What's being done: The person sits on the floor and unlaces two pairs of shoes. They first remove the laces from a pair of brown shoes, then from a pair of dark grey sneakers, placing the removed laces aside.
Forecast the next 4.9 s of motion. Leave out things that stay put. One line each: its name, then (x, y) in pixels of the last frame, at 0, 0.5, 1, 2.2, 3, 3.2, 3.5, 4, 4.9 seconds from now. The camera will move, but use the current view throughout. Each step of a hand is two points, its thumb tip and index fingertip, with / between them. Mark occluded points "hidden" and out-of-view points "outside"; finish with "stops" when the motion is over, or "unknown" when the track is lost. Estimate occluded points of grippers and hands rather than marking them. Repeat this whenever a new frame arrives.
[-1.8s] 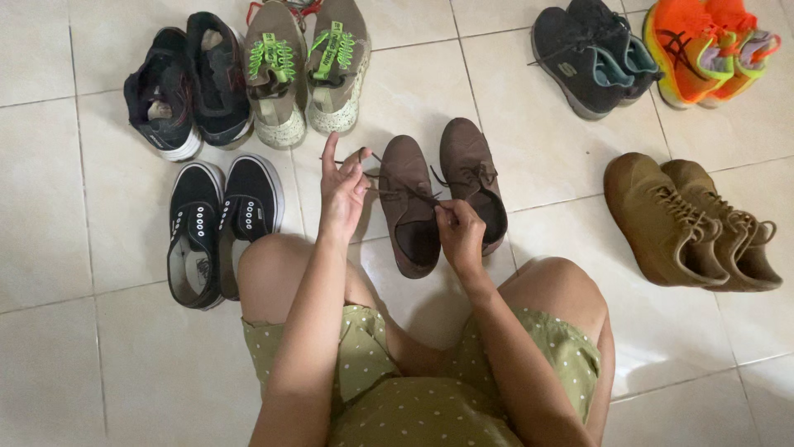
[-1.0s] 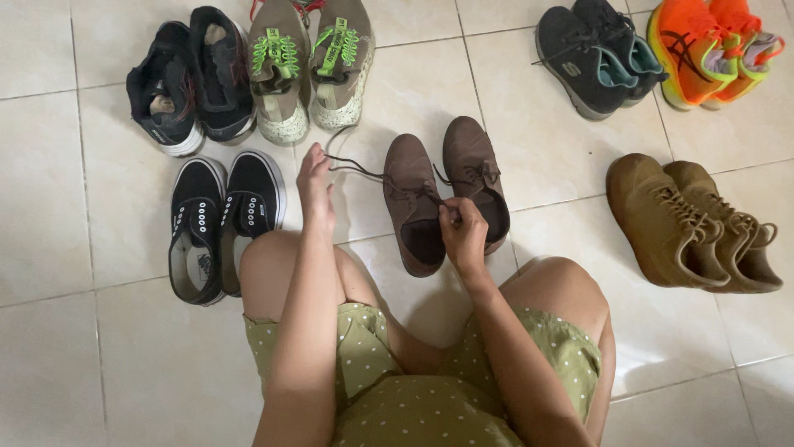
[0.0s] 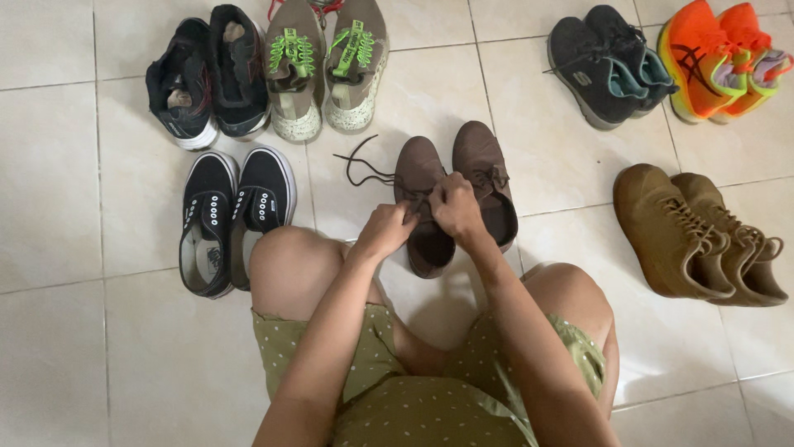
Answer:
dark brown shoelace: (382, 179) (421, 192) (423, 191) (457, 174) (410, 181) (424, 186) (424, 192) (415, 193) (408, 193)
left hand: (417, 214)/(410, 213) (419, 211)/(412, 217) (420, 215)/(414, 217) (416, 192)/(418, 186) (401, 177)/(405, 175) (414, 179)/(407, 190) (418, 193)/(417, 194) (397, 178)/(401, 196) (374, 177)/(359, 155)
right hand: (437, 190)/(437, 187) (481, 150)/(479, 167) (504, 138)/(492, 149) (525, 129)/(519, 106) (449, 205)/(451, 202) (453, 212)/(456, 214) (449, 216)/(453, 215) stops

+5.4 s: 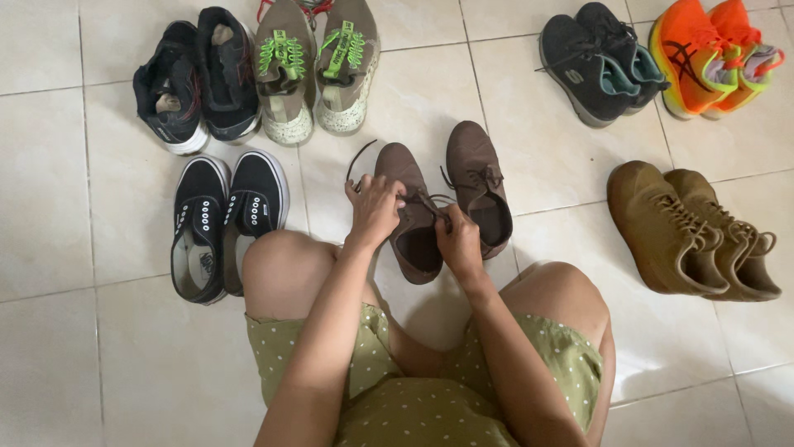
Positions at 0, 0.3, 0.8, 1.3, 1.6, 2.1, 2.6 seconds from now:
dark brown shoelace: (407, 199) (408, 199) (397, 185) (381, 187) (378, 182) (344, 176) (358, 190)
left hand: (400, 201)/(401, 194) (400, 205)/(402, 198) (388, 173)/(381, 176) (399, 195)/(397, 194) (397, 182)/(399, 183) (380, 200)/(363, 174) (423, 235)/(402, 224)
right hand: (441, 218)/(446, 216) (440, 219)/(444, 213) (440, 218)/(446, 217) (425, 213)/(435, 199) (429, 201)/(434, 199) (421, 208)/(413, 189) (416, 203)/(419, 199)

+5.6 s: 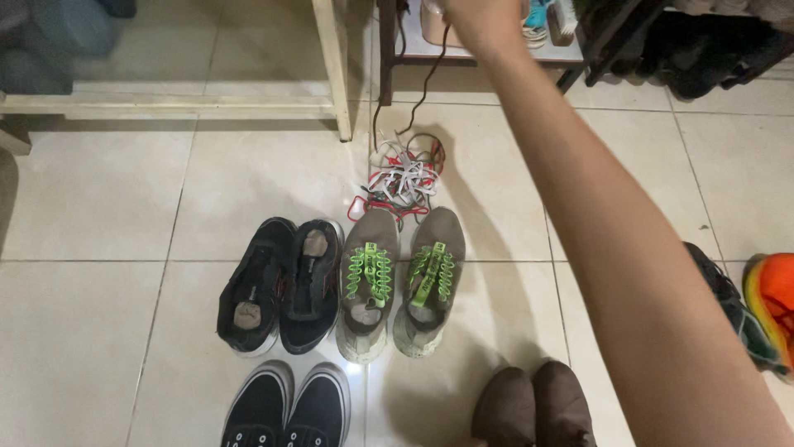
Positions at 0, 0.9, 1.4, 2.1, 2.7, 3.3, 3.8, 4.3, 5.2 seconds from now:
brown leather shoe: (504, 416) (506, 434) (476, 419) (467, 419) outside (437, 438) (428, 436) stops
brown leather shoe: (563, 410) (563, 410) (569, 412) (527, 445) (523, 444) outside outside outside outside
dark brown shoelace: (416, 81) (375, 141) (375, 141) (375, 141) (375, 141) hidden hidden hidden hidden
left hand: (493, 445)/(480, 418) (483, 446)/(474, 415) (457, 434)/(436, 415) (443, 436)/(425, 410) outside/(504, 438) outside/(449, 426) outside outside outside
right hand: outside/(442, 7) (454, 186)/(441, 138) (568, 405)/(584, 358) outside/(553, 428) outside outside outside outside outside/(543, 445)

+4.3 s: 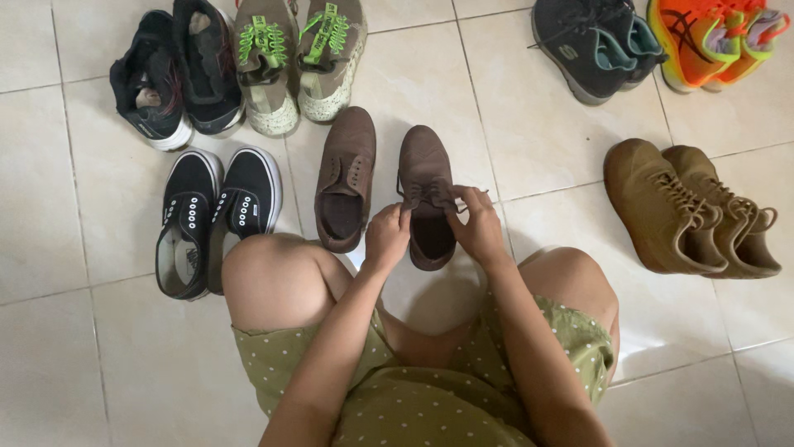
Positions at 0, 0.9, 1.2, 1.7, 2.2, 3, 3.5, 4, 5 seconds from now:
brown leather shoe: (427, 196) (432, 202) (435, 207) (436, 212) (434, 207) (438, 202) (439, 201) (436, 199) (442, 203)
dark brown shoelace: (432, 194) (418, 193) (426, 196) (447, 202) (450, 211) (442, 197) (431, 182) (448, 198) (439, 211)
left hand: (406, 205)/(404, 215) (420, 218)/(415, 215) (423, 218)/(419, 216) (442, 201)/(435, 185) (431, 177)/(429, 181) (400, 162)/(402, 171) (393, 128)/(396, 130) (430, 209)/(417, 195) (424, 214)/(418, 217)
right hand: (448, 211)/(451, 188) (429, 191)/(437, 172) (432, 179)/(441, 160) (448, 192)/(443, 177) (459, 213)/(464, 208) (461, 210)/(464, 207) (458, 210)/(462, 208) (446, 208)/(446, 191) (501, 173)/(506, 169)

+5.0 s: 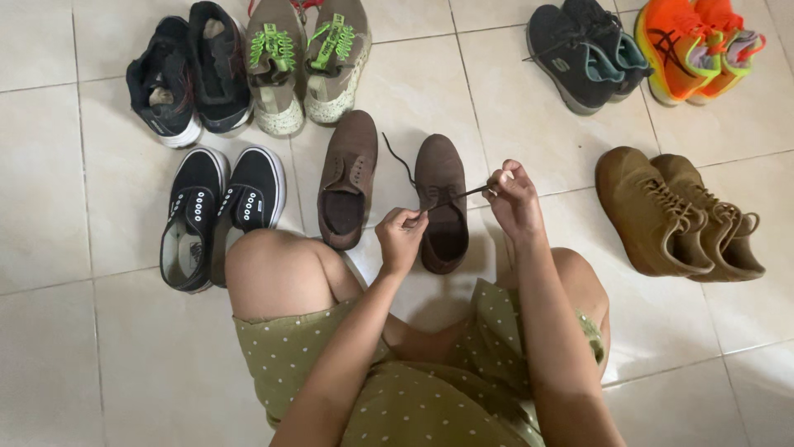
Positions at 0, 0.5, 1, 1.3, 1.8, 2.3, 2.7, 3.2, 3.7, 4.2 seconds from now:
dark brown shoelace: (443, 200) (441, 199) (449, 191) (452, 194) (440, 192) (436, 190) (435, 186) (410, 180) (415, 178) (416, 189)
left hand: (424, 214)/(418, 216) (421, 214)/(415, 216) (434, 218)/(423, 201) (442, 195)/(443, 191) (430, 191)/(433, 193) (427, 180)/(429, 187) (436, 154)/(435, 167) (382, 123)/(391, 123) (437, 214)/(421, 199) (419, 205)/(413, 207)
right hand: (498, 175)/(504, 172) (474, 201)/(472, 203) (529, 166)/(523, 163) (470, 198)/(479, 184) (458, 204)/(463, 202) (457, 202)/(460, 205) (458, 203)/(460, 204) (459, 201)/(460, 204) (457, 209)/(447, 192) (434, 217)/(435, 203)

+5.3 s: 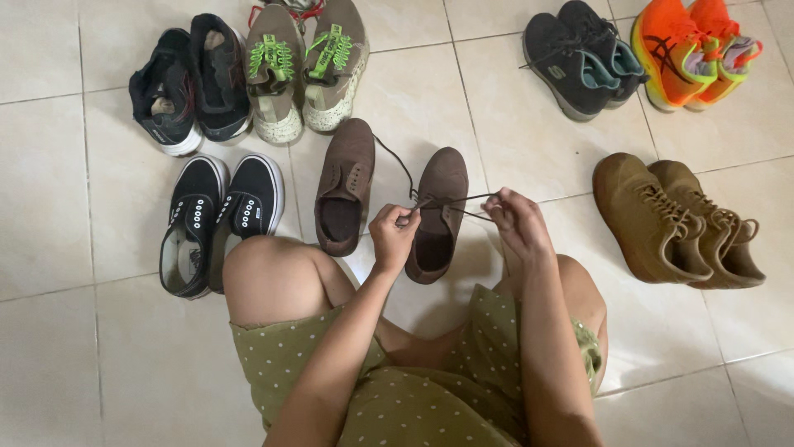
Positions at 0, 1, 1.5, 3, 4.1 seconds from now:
dark brown shoelace: (448, 202) (444, 199) (440, 203) (430, 186) (412, 175)
left hand: (418, 211)/(410, 215) (412, 210)/(403, 216) (427, 198)/(428, 194) (417, 166)/(420, 171) (425, 201)/(418, 197)
right hand: (502, 191)/(493, 203) (521, 193)/(516, 189) (430, 225)/(459, 204) (451, 203)/(461, 205) (448, 207)/(451, 193)

